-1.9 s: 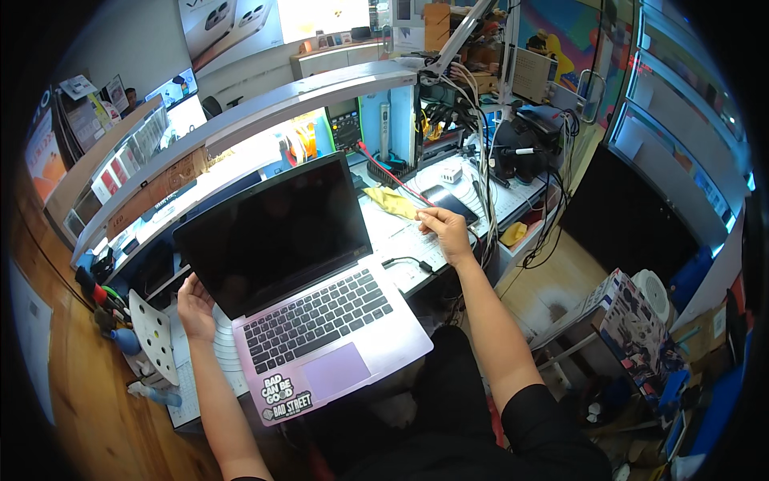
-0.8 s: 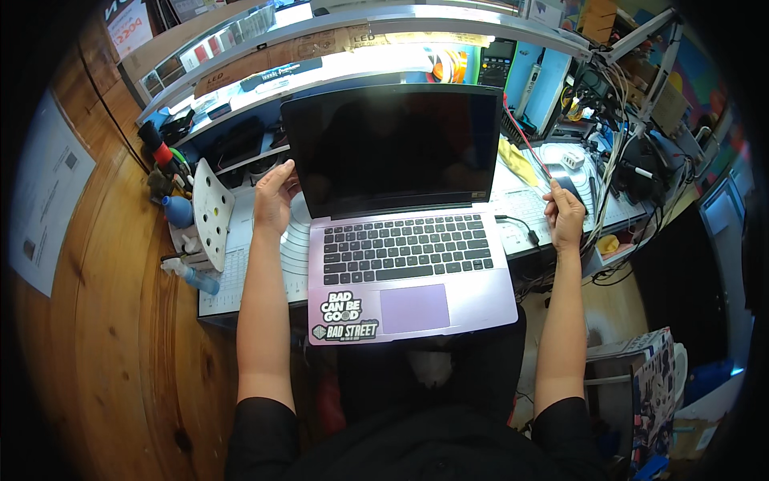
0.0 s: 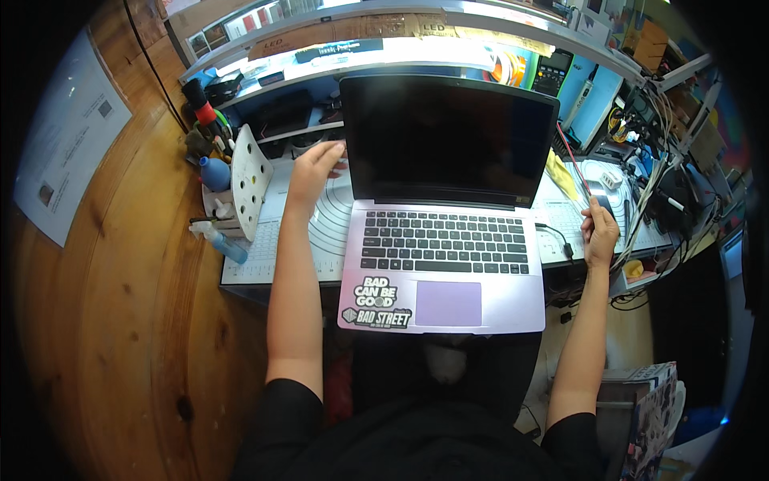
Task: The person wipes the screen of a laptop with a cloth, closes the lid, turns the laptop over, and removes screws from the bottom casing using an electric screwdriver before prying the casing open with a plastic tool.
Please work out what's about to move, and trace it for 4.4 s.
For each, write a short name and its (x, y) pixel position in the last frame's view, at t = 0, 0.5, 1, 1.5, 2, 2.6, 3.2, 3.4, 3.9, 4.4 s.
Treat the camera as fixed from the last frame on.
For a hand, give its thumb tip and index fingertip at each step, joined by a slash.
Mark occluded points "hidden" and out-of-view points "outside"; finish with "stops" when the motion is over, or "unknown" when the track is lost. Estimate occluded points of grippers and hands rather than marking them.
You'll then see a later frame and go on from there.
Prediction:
left hand: (337, 146)/(346, 146) (348, 217)/(366, 197) (362, 237)/(368, 193) (370, 240)/(370, 192) (368, 239)/(368, 194) (370, 239)/(371, 195) (437, 277)/(438, 233) (405, 261)/(406, 221) (353, 227)/(345, 204) (356, 229)/(347, 204)

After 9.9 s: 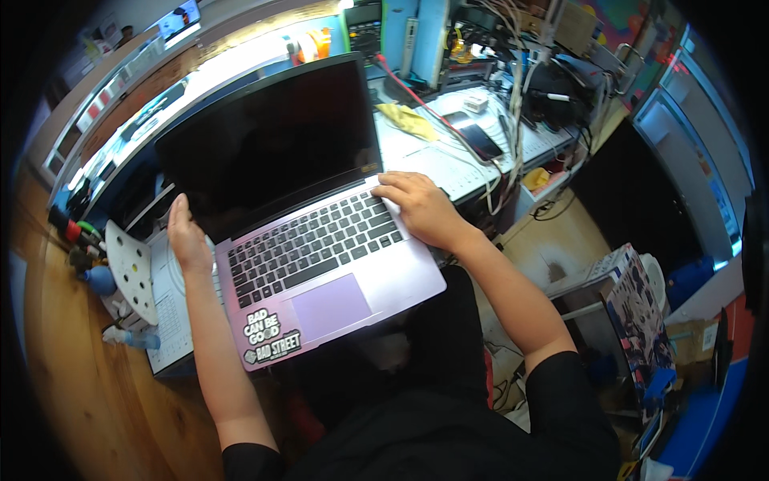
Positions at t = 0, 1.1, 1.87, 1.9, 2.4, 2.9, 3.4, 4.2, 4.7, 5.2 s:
lilac laptop with black underside: (300, 212) (301, 210) (305, 207) (305, 206) (306, 207) (305, 228) (391, 278) (380, 245) (333, 240) (328, 237)
short black charging adapter cable: hidden hidden (413, 186) (413, 186) (454, 198) hidden hidden hidden hidden hidden
left hand: (181, 197)/(188, 187) (187, 194)/(195, 185) (189, 194)/(197, 185) (188, 194)/(197, 185) (191, 194)/(199, 184) (199, 201)/(211, 192) (243, 287)/(236, 246) (276, 360)/(315, 363) (263, 340)/(296, 341) (265, 334)/(294, 331)
right hand: (397, 203)/(381, 190) (410, 199)/(386, 187) (408, 189)/(405, 183) (407, 189)/(405, 184) (449, 215)/(444, 205) (438, 261)/(440, 243) (656, 306)/(646, 234) (511, 166)/(489, 176) (402, 158)/(393, 164) (383, 161)/(389, 177)

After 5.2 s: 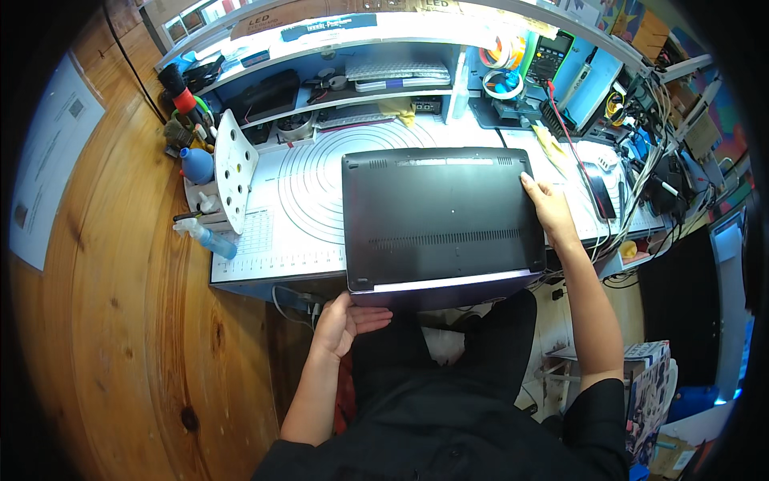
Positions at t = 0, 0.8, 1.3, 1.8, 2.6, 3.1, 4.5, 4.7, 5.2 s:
silver electric screwdriver: (578, 83) (578, 83) (578, 83) (578, 83) (578, 83) (578, 83) (594, 110) (533, 159) (440, 207)
left hand: (348, 287)/(375, 295) (339, 292)/(363, 305) (333, 276)/(357, 286) (318, 269)/(325, 287) (415, 183)/(409, 158) (413, 183)/(408, 157) (449, 240)/(453, 212) (488, 244)/(489, 219) (454, 228)/(463, 219)
right hand: (522, 177)/(518, 192) (573, 248)/(556, 252) (531, 268)/(524, 261) (514, 279)/(525, 260) (474, 297)/(489, 283) (470, 287)/(486, 275) (580, 118)/(570, 122) (528, 209)/(521, 203) (581, 139)/(581, 137)

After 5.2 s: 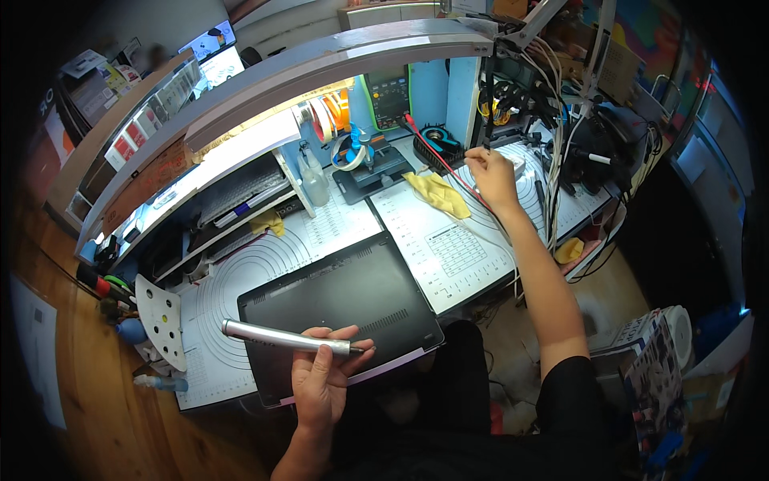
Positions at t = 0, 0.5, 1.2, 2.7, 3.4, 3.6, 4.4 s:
silver electric screwdriver: (288, 339) (262, 348) (260, 344) (271, 405) (298, 263) (300, 264) (284, 282)
small screwdriver bit: hidden hidden hidden (365, 375) (313, 330) (312, 328) (304, 332)
left hand: (318, 345)/(329, 330) (300, 356)/(301, 341) (308, 358)/(307, 343) (313, 392)/(315, 375) (220, 336)/(220, 325) (225, 339)/(226, 328) (227, 341)/(229, 329)
right hand: (468, 159)/(468, 155) (445, 144)/(444, 140) (426, 149)/(426, 143) (377, 373)/(379, 369) (301, 263)/(284, 253) (312, 256)/(288, 254) (299, 275)/(282, 283)

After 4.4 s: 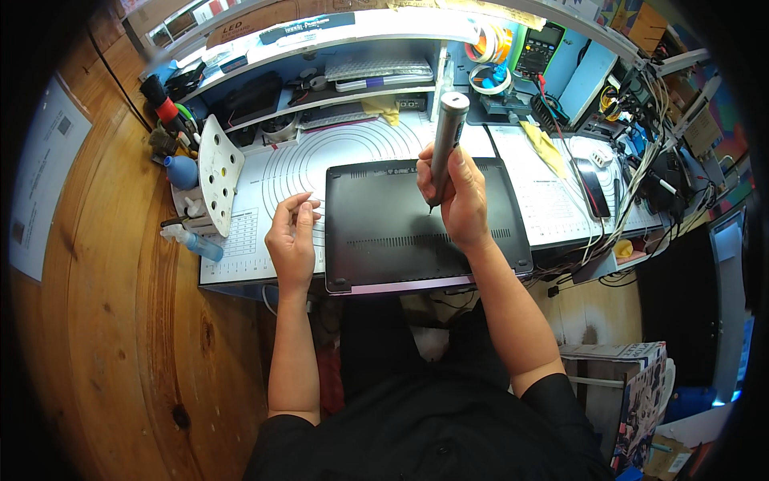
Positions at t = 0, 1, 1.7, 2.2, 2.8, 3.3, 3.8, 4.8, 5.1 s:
silver electric screwdriver: (445, 148) (447, 153) (461, 148) (522, 150) (607, 196) (608, 210) stops
small screwdriver bit: (430, 210) (431, 213) (432, 212) (468, 199) (553, 211) stops
small round white dish: hidden hidden hidden hidden hidden hidden hidden (394, 129) (453, 138)
left hand: (305, 206)/(310, 196) (333, 168)/(336, 159) (422, 220)/(420, 203) (422, 212)/(414, 206) (371, 154)/(370, 149) (301, 81)/(296, 80) (295, 67)/(285, 53) (387, 116)/(388, 116) (449, 126)/(449, 126)
right hand: (458, 149)/(422, 154) (458, 156)/(424, 162) (475, 150)/(440, 151) (541, 154)/(504, 138) (620, 204)/(599, 182) (617, 219)/(598, 193) (612, 225)/(593, 197) stops

